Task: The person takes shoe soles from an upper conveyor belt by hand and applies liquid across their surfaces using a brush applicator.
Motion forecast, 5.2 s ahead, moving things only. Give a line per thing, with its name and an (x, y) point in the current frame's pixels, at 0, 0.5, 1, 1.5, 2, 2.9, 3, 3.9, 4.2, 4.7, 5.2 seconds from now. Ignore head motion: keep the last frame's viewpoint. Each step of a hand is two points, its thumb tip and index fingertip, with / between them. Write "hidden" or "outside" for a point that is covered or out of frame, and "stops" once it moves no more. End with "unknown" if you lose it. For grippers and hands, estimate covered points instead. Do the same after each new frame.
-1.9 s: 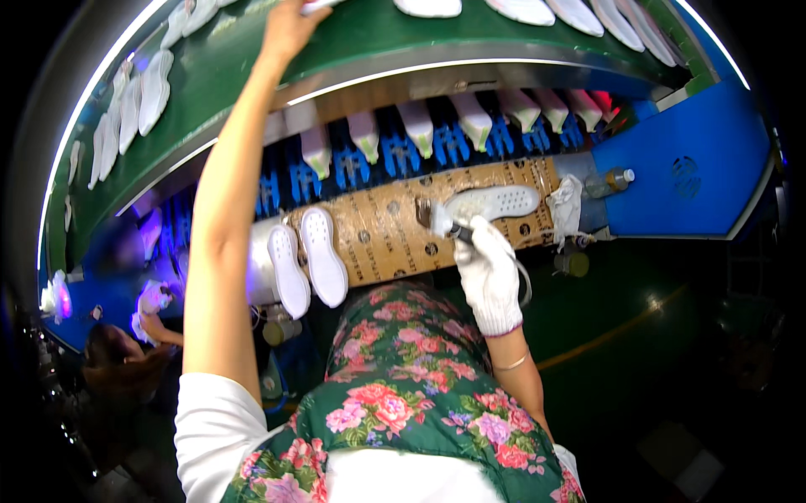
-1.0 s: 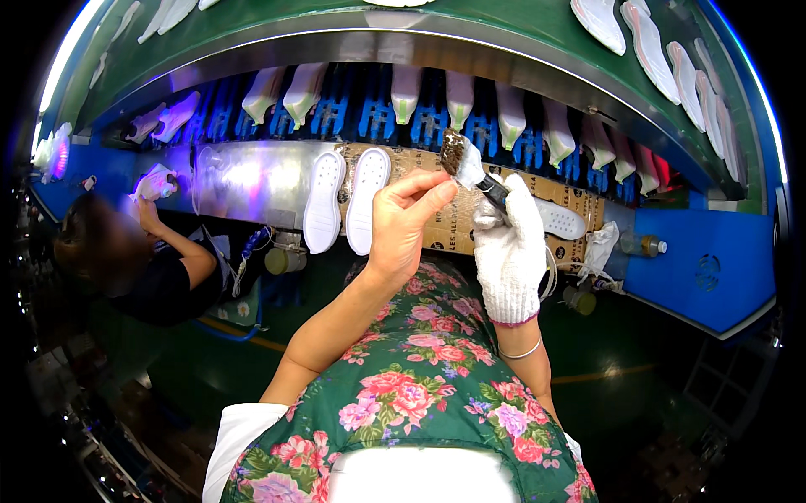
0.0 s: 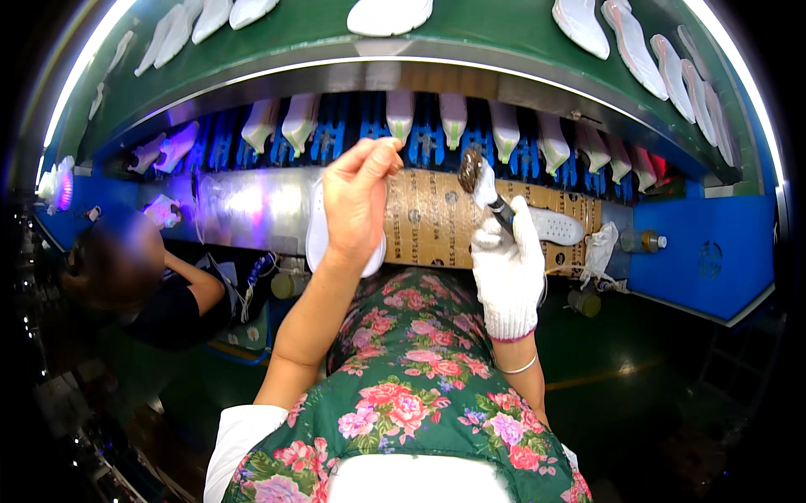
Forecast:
black-handled applicator brush: (491, 199) (513, 221) (505, 224) (491, 219) (488, 223) (485, 224) (485, 223) (494, 213) (395, 236) (397, 210) (354, 236)
white shoe sole: (390, 15) (401, 5) (391, 18) (394, 20) (402, 12) (418, 3) outside (314, 197) (378, 264) (381, 240) (378, 239)
left hand: (386, 147)/(395, 141) (388, 12)/(365, 15) outside (366, 4)/outside (388, 12)/(381, 8) (421, 60)/(393, 12) (421, 61)/(393, 17) (231, 151)/(250, 124) (336, 202)/(379, 194) (331, 218)/(425, 226) (332, 218)/(408, 204)
right hand: (525, 215)/(511, 197) (541, 240)/(531, 222) (533, 237)/(524, 222) (520, 232)/(511, 216) (516, 236)/(508, 219) (514, 237)/(506, 220) (514, 236)/(505, 220) (525, 232)/(515, 195) (423, 249)/(421, 222) (417, 237)/(417, 220) (383, 259)/(366, 244)

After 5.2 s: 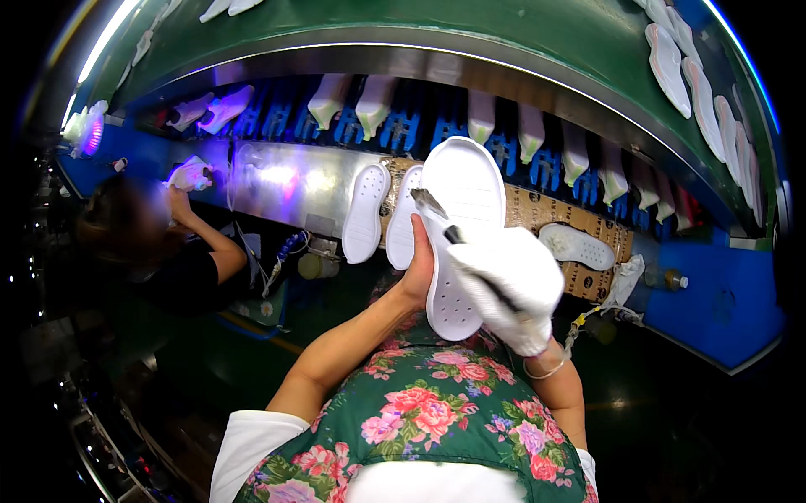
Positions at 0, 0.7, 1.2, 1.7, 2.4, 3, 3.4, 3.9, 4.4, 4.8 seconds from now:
black-handled applicator brush: (451, 231) (417, 254) (429, 223) (408, 268) (413, 280) (426, 258) (426, 258) (441, 267) (467, 220) (458, 253)
white shoe sole: (460, 236) (422, 202) (389, 165) (383, 160) (445, 165) (476, 216) (466, 213) (470, 196) (468, 180) (480, 183)
left hand: (410, 207)/(480, 205) (362, 181)/(454, 176) (335, 163)/(441, 171) (327, 153)/(427, 151) (387, 127)/(475, 163) (503, 179)/(494, 200) (504, 187)/(488, 191) (488, 153)/(478, 183) (471, 125)/(494, 142) (508, 138)/(492, 160)
right hand: (473, 259)/(467, 243) (439, 279)/(425, 262) (432, 269)/(422, 253) (425, 294)/(414, 279) (426, 308)/(413, 292) (441, 290)/(424, 277) (445, 282)/(435, 271) (460, 282)/(457, 268) (483, 248)/(477, 231) (477, 276)/(472, 260)

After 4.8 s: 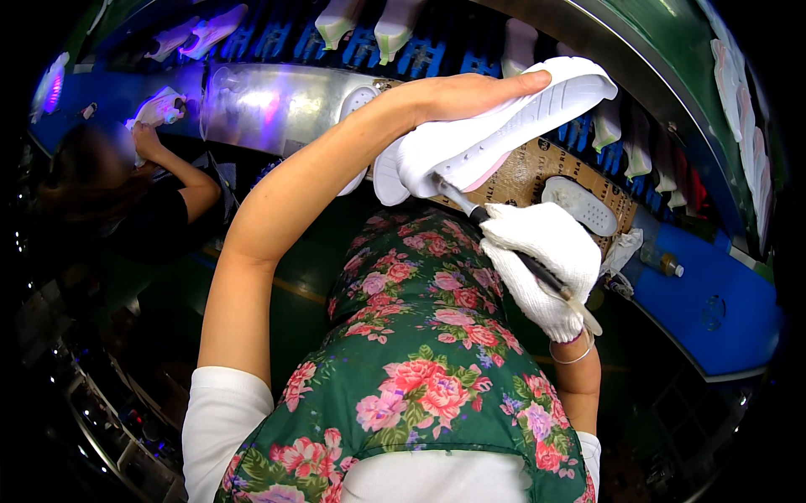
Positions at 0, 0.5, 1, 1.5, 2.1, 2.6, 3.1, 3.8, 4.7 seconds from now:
black-handled applicator brush: (477, 213) (544, 170) (510, 155) (480, 170) (493, 140) (490, 147) (472, 158) (438, 208) (459, 204)
white shoe sole: (504, 128) (483, 121) (480, 143) (448, 154) (463, 166) (460, 139) (451, 118) (428, 96) (500, 115)
left hand: (555, 86)/(516, 103) (461, 46)/(520, 79) (475, 135)/(496, 136) (384, 148)/(470, 123) (418, 161)/(483, 157) (410, 138)/(494, 141) (385, 123)/(485, 124) (363, 99)/(480, 103) (409, 65)/(519, 115)
right hand: (495, 243)/(495, 226) (559, 189)/(563, 168) (527, 174)/(531, 154) (490, 205)/(499, 184) (488, 193)/(499, 162) (486, 196)/(503, 163) (476, 205)/(480, 183) (447, 241)/(442, 227) (465, 243)/(468, 224)

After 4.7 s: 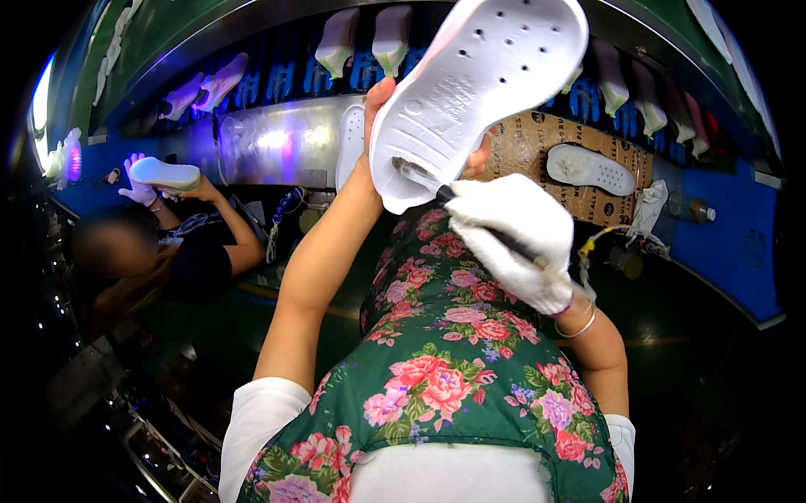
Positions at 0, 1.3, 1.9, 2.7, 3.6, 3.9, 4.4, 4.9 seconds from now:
black-handled applicator brush: (445, 192) (499, 156) (591, 226) (517, 190) (431, 157) (439, 152) (405, 119) (382, 170)
white shoe sole: (466, 96) (463, 114) (570, 54) hidden hidden hidden hidden hidden
white shoe sole: hidden hidden outside outside (418, 205) (418, 186) (424, 170) (409, 168)
left hand: (367, 76)/(486, 90) (406, 89)/(480, 94) (491, 36)/(603, 44) outside (356, 164)/(450, 171) (348, 155)/(461, 167) (380, 140)/(458, 130) (346, 145)/(425, 116)
right hand: (462, 231)/(456, 210) (515, 176)/(515, 155) (599, 245)/(609, 228) (530, 196)/(531, 183) (452, 178)/(451, 149) (463, 168)/(465, 137) (426, 186)/(407, 163) (422, 192)/(409, 179)

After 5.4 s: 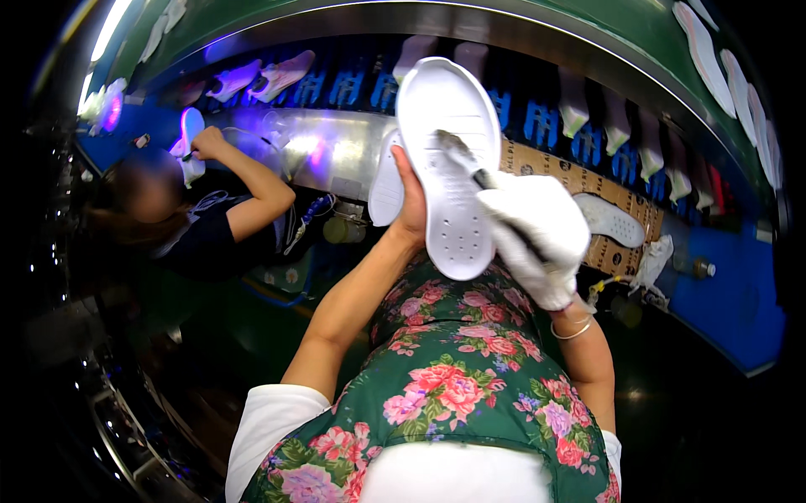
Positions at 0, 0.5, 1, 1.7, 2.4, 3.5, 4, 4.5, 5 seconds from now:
black-handled applicator brush: (482, 179) (439, 240) (461, 226) (456, 244) (449, 250) (473, 243) (538, 194) (510, 190) (499, 200)
white shoe sole: (451, 167) (421, 144) (420, 135) (477, 142) (505, 185) (502, 168) (494, 165) (487, 183) (459, 163)
left hand: (382, 142)/(462, 124) (360, 135)/(466, 134) (351, 121)/(458, 112) (411, 91)/(514, 133) (539, 146)/(521, 170) (541, 127)/(528, 154) (502, 104)/(540, 158) (492, 181)/(511, 188) (418, 182)/(485, 140)
right hand: (492, 217)/(485, 193) (453, 278)/(440, 256) (467, 256)/(459, 245) (472, 275)/(462, 258) (466, 286)/(454, 269) (486, 283)/(472, 264) (550, 211)/(557, 191) (524, 205)/(524, 189) (510, 220)/(513, 205)

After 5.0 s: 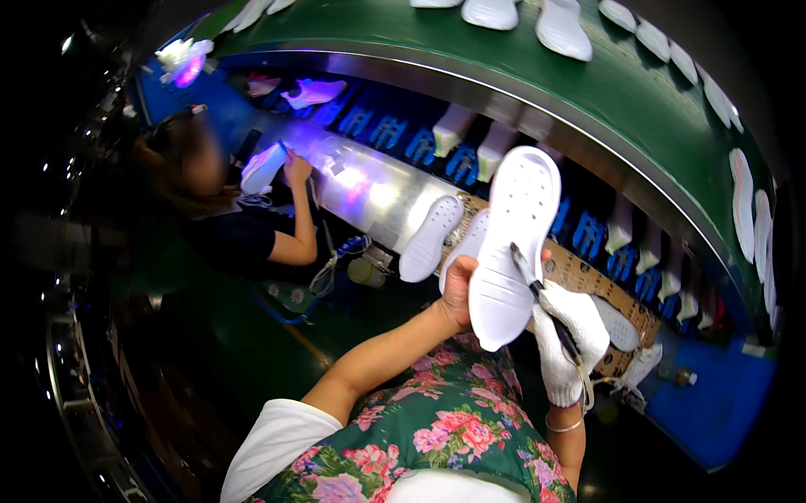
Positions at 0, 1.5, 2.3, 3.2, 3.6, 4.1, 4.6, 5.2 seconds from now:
black-handled applicator brush: (535, 287) (541, 256) (531, 269) (520, 293) (525, 299) (505, 313) (512, 302) (585, 319)
white shoe sole: (513, 248) (524, 243) (517, 213) (538, 214) (569, 237) (589, 234) (576, 224) (569, 257)
left hand: (474, 254)/(532, 231) (483, 245)/(539, 254) (473, 211)/(551, 230) (483, 204)/(558, 227) (501, 189)/(578, 235) (512, 181)/(597, 240) (518, 175)/(584, 223) (528, 235)/(574, 248)
right hand: (539, 306)/(547, 294) (536, 289)/(549, 273) (527, 304)/(533, 286) (521, 321)/(527, 308) (524, 328)/(532, 311) (502, 340)/(507, 328) (519, 323)/(524, 307) (587, 338)/(597, 326)

